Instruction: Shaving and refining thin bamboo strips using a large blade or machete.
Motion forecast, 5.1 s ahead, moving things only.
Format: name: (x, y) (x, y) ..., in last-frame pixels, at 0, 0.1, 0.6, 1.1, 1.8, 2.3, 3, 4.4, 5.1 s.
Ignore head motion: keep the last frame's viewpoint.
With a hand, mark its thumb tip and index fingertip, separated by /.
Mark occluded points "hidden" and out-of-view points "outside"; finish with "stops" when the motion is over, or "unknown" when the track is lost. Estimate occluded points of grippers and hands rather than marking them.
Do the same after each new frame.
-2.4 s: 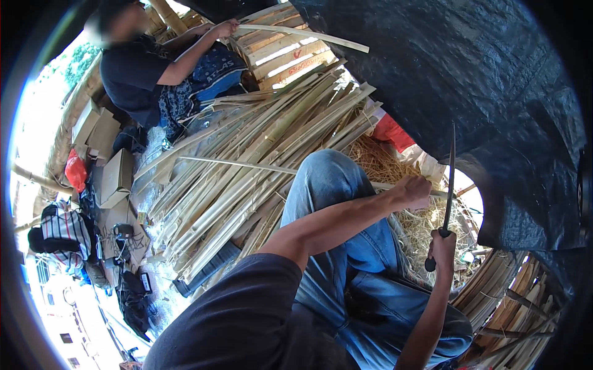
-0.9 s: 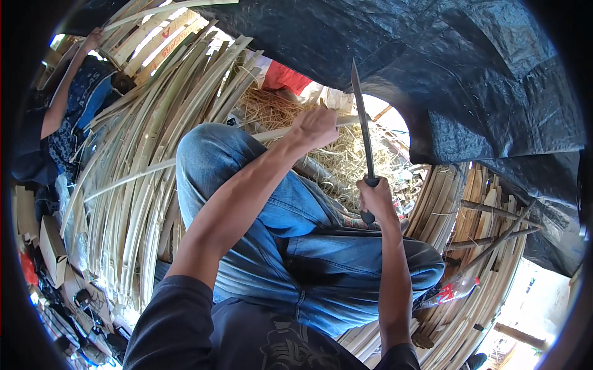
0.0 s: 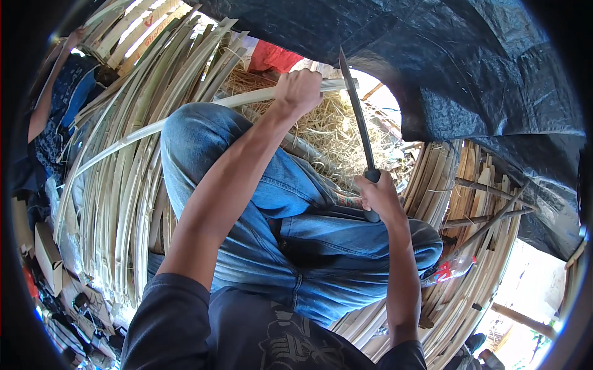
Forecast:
machete with black handle: (363, 135) (364, 135) (358, 103) (361, 128) (365, 121) (355, 108) (374, 184) (393, 102) (394, 107)
long thin bamboo strip: (232, 101) (238, 106) (247, 113) (238, 106) (247, 107) (250, 115) (252, 111) (247, 117) (247, 117)
left hand: (314, 90)/(312, 88) (316, 94)/(313, 91) (324, 104)/(319, 99) (317, 102)/(316, 98) (325, 102)/(320, 97) (322, 107)/(317, 104) (313, 96)/(311, 96) (341, 119)/(322, 114) (340, 121)/(325, 118)
right hand: (356, 178)/(363, 187) (356, 175)/(363, 186) (351, 139)/(360, 142) (353, 162)/(358, 171) (350, 155)/(358, 161) (345, 133)/(354, 138) (365, 222)/(376, 230) (369, 120)/(361, 119) (373, 112)/(370, 132)

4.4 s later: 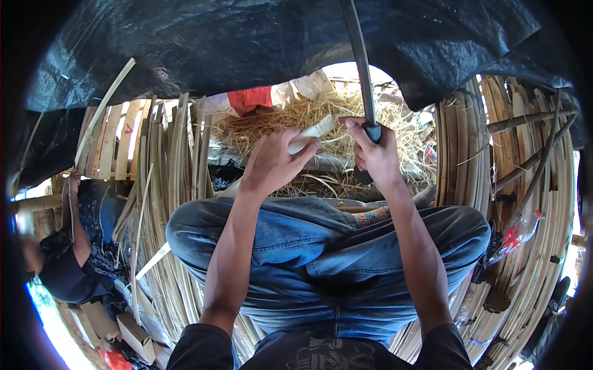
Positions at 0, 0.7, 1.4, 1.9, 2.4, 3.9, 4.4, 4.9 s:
machete with black handle: (366, 88) (372, 92) (343, 56) (337, 55) (344, 55) (336, 138) stops
long thin bamboo strip: (230, 191) (228, 192) (235, 190) (238, 187) stops
left hand: (318, 142)/(302, 144) (319, 145)/(306, 146) (316, 151)/(303, 150) (307, 150)/(298, 150) (316, 148)/(305, 150) (319, 139)/(313, 148) stops
right hand: (349, 126)/(344, 126) (350, 113)/(362, 134) (321, 64)/(330, 78) (319, 65)/(327, 78) (327, 76)/(333, 88) (340, 182)/(348, 190) (340, 183)/(349, 190) (340, 180)/(350, 194)

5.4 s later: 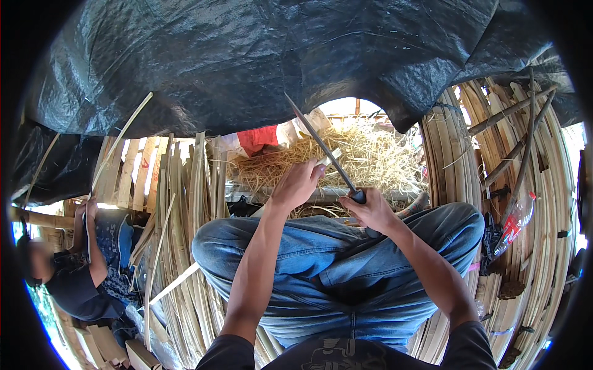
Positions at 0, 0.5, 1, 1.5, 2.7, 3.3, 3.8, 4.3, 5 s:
machete with black handle: (335, 163) (335, 163) (336, 168) (362, 190) (353, 186) (371, 201) (345, 174) (343, 174) (357, 198)
long thin bamboo strip: (257, 213) (262, 212) (267, 207) (268, 205) stops
left hand: (323, 165)/(314, 174) (324, 165)/(320, 168) (321, 167)/(317, 166) (323, 162)/(318, 166) (325, 171)/(325, 172) (333, 169)/(327, 174) (333, 170)/(325, 175) (327, 178)/(328, 177) (324, 172)/(322, 173)
right hand: (342, 200)/(354, 212) (343, 201)/(356, 208) (339, 193)/(349, 203) (362, 219)/(376, 221) (350, 210)/(361, 213) (372, 231)/(385, 237) (342, 192)/(350, 197) (338, 189)/(343, 192) (354, 220)/(364, 226)

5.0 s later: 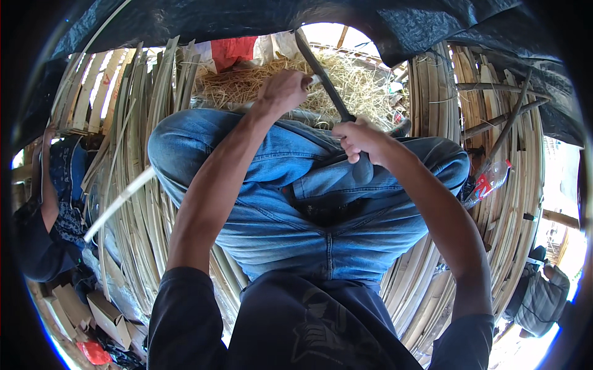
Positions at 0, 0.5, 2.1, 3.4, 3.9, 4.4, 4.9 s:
machete with black handle: (341, 108) (324, 90) (330, 86) (382, 46) (364, 64) stops
long thin bamboo strip: (243, 108) (244, 108) (236, 108) (230, 109) (235, 104) stops
left hand: (306, 82)/(302, 84) (309, 82)/(296, 91) (311, 73)/(300, 91) (333, 88)/(313, 82) (330, 91)/(309, 85) (328, 88)/(312, 88) (323, 94)/(316, 81)
right hand: (335, 132)/(346, 139) (319, 108)/(323, 113) (324, 107)/(331, 113) (358, 70)/(352, 69) (344, 78)/(340, 84) (343, 79)/(338, 83) (344, 76)/(336, 80)

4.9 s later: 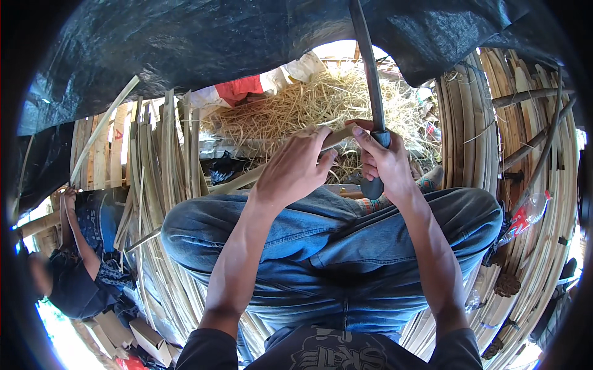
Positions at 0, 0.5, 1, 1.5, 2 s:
machete with black handle: (376, 104) (381, 100) (383, 90) (345, 97) (348, 94)
long thin bamboo strip: (236, 183) (232, 186) (229, 181) (230, 178) (227, 175)
left hand: (335, 153)/(325, 136) (332, 160)/(320, 141) (332, 143)/(313, 139) (334, 129)/(320, 126) (333, 120)/(316, 116)
right hand: (356, 130)/(349, 129) (361, 134)/(353, 129) (366, 123)/(361, 121) (358, 130)/(356, 151) (362, 128)/(357, 154)

